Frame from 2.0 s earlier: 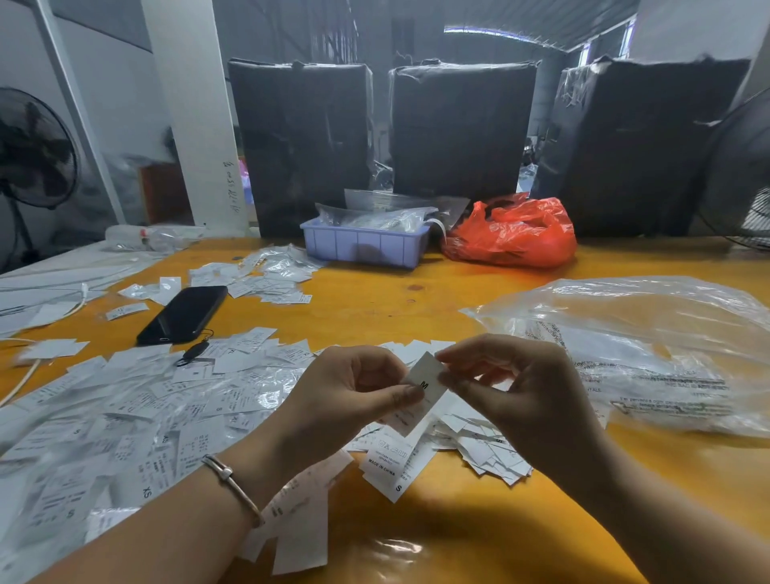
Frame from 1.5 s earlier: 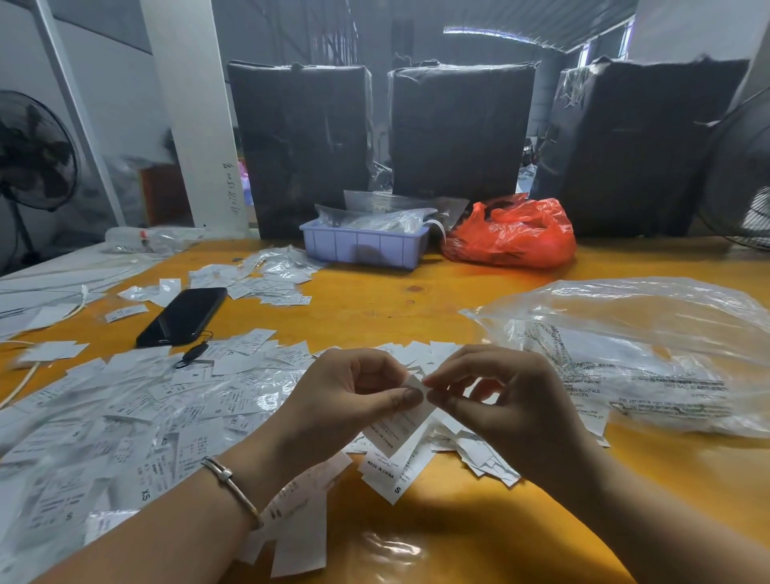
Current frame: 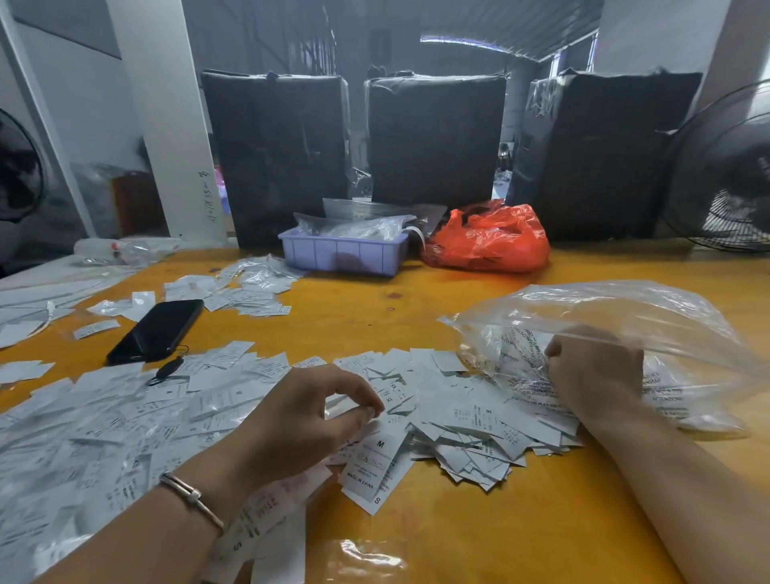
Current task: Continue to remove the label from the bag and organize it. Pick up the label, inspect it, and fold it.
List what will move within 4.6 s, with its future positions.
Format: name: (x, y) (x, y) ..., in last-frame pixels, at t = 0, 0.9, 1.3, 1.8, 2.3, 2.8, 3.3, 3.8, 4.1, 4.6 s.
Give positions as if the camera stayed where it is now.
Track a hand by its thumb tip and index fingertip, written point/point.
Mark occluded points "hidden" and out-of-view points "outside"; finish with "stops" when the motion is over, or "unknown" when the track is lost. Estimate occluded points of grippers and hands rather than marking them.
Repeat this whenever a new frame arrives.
white size S label: hidden hidden hidden (464, 416) (454, 375) (429, 348) (422, 357) (411, 387) (405, 390) (389, 415)
small clear plastic sleeve: hidden (402, 382) (380, 395) (389, 392) (385, 398) (389, 397) (395, 401) (393, 408) (392, 408) (386, 420)
left hand: (372, 408)/(385, 406) (397, 405)/(396, 344) (381, 405)/(383, 403) (375, 404)/(377, 396) (383, 404)/(381, 405) (393, 403)/(380, 403) (394, 401)/(387, 403) (395, 406)/(389, 413) stops
right hand: (564, 356)/(550, 359) (434, 380)/(424, 385) (467, 371)/(452, 368) (456, 428)/(452, 404) (460, 378)/(450, 317) (441, 354)/(440, 311) (427, 363)/(436, 301) (420, 381)/(418, 353) (425, 376)/(424, 351) (409, 392)/(399, 382)

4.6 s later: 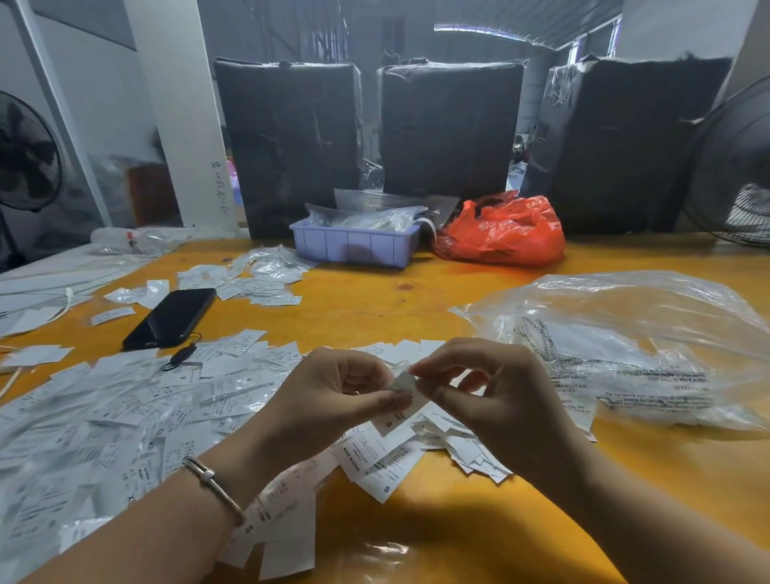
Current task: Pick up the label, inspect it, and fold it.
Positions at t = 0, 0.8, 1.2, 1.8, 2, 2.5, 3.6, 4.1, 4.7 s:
white size S label: (399, 405) (310, 370) hidden hidden hidden hidden hidden hidden hidden
small clear plastic sleeve: (397, 409) (310, 375) hidden hidden hidden hidden hidden hidden hidden
small clear plastic sleeve: hidden hidden hidden hidden (481, 353) (411, 393) (386, 383) (390, 371) (382, 367)
left hand: (410, 398)/(403, 404) (310, 341)/(329, 343) (275, 365)/(291, 359) (320, 359)/(344, 352) (358, 370)/(372, 359) (408, 408)/(418, 356) (400, 392)/(385, 394) (385, 390)/(391, 386) (377, 386)/(384, 383)
right hand: (420, 381)/(411, 372) (534, 357)/(508, 355) (575, 360)/(572, 361) (540, 327)/(545, 343) (481, 348)/(489, 350) (426, 410)/(417, 382) (511, 329)/(514, 340) (602, 333)/(576, 323) (469, 368)/(462, 353)

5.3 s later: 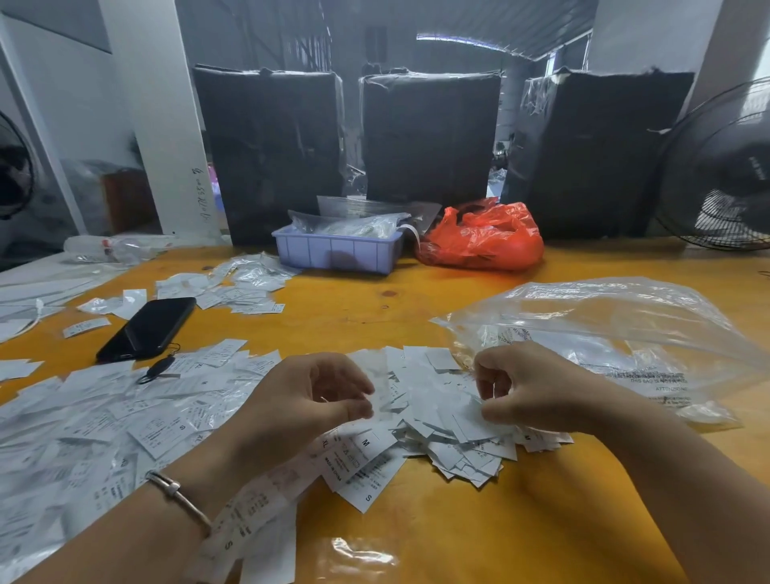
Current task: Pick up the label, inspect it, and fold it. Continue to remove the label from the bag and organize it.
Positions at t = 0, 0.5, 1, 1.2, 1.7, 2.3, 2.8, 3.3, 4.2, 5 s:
white size XS label: hidden (448, 354) (418, 350) (439, 344) (420, 394) (425, 357) (425, 384) (426, 390) (403, 410) (426, 365)
small clear plastic sleeve: (369, 383) (369, 378) (384, 402) (387, 402) (390, 414) stops
left hand: (373, 411)/(371, 399) (375, 385)/(377, 393) (392, 415)/(385, 429) (387, 416)/(387, 406) (392, 411)/(391, 413) (395, 414)/(394, 412) (396, 417)/(394, 415) (396, 415)/(395, 421) (386, 396)/(385, 394) (390, 412)/(388, 403)
right hand: (482, 406)/(486, 399) (442, 367)/(435, 351) (433, 353)/(434, 340) (441, 345)/(428, 330) (402, 387)/(401, 389) (434, 366)/(424, 296) (436, 389)/(397, 342) (437, 384)/(403, 352) (394, 401)/(395, 399) (425, 361)/(422, 325)

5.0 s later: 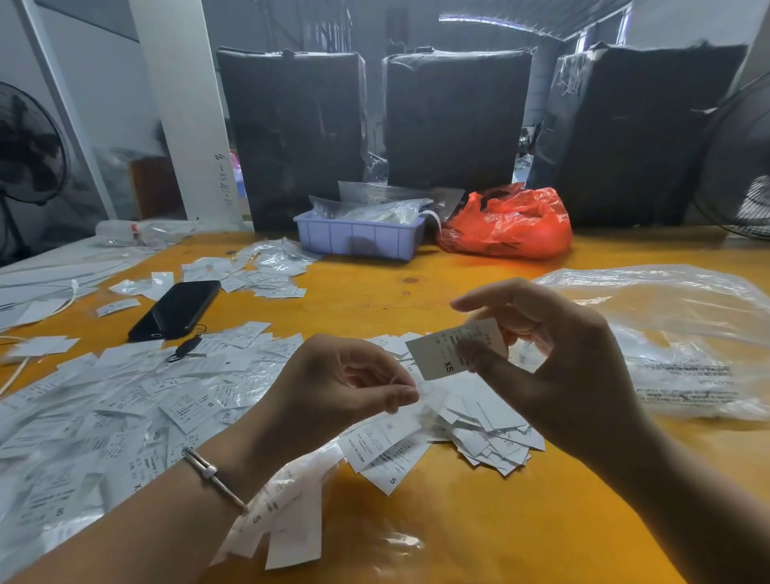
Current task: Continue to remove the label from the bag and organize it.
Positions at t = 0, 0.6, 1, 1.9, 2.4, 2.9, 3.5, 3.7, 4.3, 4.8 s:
white size XS label: (456, 349) (456, 382) (450, 396) (406, 404) (388, 391) hidden hidden hidden hidden hidden
small clear plastic sleeve: (420, 402) (422, 409) (423, 411) (401, 406) (381, 393) hidden hidden hidden hidden hidden
left hand: (417, 396)/(414, 387) (423, 402)/(417, 397) (426, 403)/(422, 399) (418, 387)/(418, 384) (395, 367)/(399, 356) (279, 362)/(306, 372) (346, 364)/(365, 373) (361, 368)/(377, 377) (425, 402)/(421, 393) (416, 392)/(411, 382)
right hand: (454, 346)/(453, 308) (454, 376)/(442, 376) (449, 388)/(435, 379) (423, 365)/(417, 373) (449, 343)/(455, 360) (582, 343)/(572, 331) (573, 333)/(560, 344) (547, 325)/(538, 331) (409, 383)/(431, 383) (437, 377)/(434, 347)

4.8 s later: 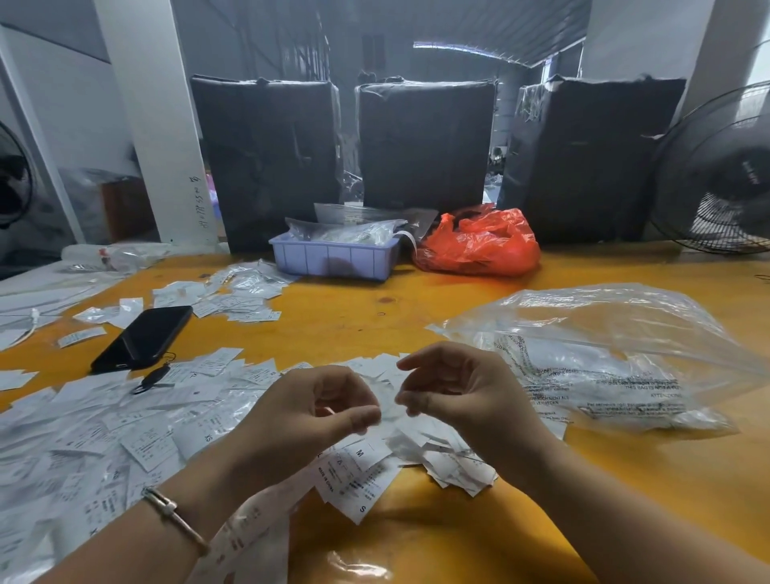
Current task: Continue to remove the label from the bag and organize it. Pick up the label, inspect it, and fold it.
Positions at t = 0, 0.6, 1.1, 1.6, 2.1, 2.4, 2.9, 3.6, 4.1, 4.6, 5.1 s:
white size S label: hidden hidden (446, 446) (447, 389) (434, 373) (422, 341) (413, 380) (396, 421) (436, 340) (411, 391) (424, 360)
small clear plastic sleeve: (385, 405) (357, 394) (370, 400) (373, 397) (373, 393) (383, 390) (380, 402) (385, 429) (384, 400) (387, 436) (389, 428)
left hand: (383, 417)/(379, 406) (359, 392)/(355, 395) (357, 417)/(365, 395) (367, 414)/(358, 413) (371, 407)/(364, 405) (378, 419)/(363, 409) (377, 420)/(371, 404) (386, 431)/(385, 417) (377, 423)/(380, 375) (386, 426)/(385, 426) (384, 422)/(380, 419)
right hand: (404, 400)/(401, 371) (455, 445)/(449, 407) (453, 451)/(446, 416) (450, 380)/(450, 386) (444, 389)/(435, 372) (429, 349)/(419, 344) (427, 380)/(413, 383) (400, 412)/(397, 421) (451, 339)/(429, 317) (400, 400)/(402, 402) (422, 371)/(419, 344)

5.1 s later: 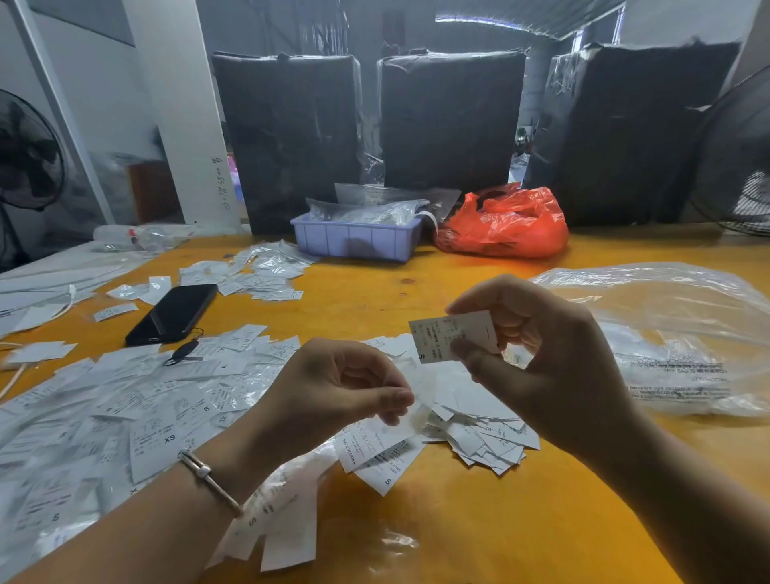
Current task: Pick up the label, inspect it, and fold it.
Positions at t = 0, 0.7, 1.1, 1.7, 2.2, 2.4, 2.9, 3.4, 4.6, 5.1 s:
white size S label: (454, 336) (455, 364) (461, 332) (437, 387) (445, 349) (442, 366) (426, 383) (393, 405) hidden hidden
small clear plastic sleeve: (415, 403) (416, 395) (414, 394) (421, 411) (418, 410) (417, 405) (421, 408) (393, 405) hidden hidden
left hand: (410, 398)/(406, 395) (411, 396)/(406, 389) (409, 386)/(405, 387) (419, 400)/(419, 391) (416, 402)/(412, 392) (416, 399)/(411, 388) (416, 401)/(413, 393) (406, 386)/(406, 380) (307, 365)/(327, 372) (358, 365)/(373, 364)
right hand: (451, 347)/(450, 319) (460, 359)/(450, 361) (466, 336)/(440, 301) (422, 396)/(425, 396) (450, 354)/(445, 322) (450, 362)/(443, 357) (425, 387)/(415, 373) (423, 380)/(413, 378) (576, 345)/(574, 348) (520, 329)/(512, 341)

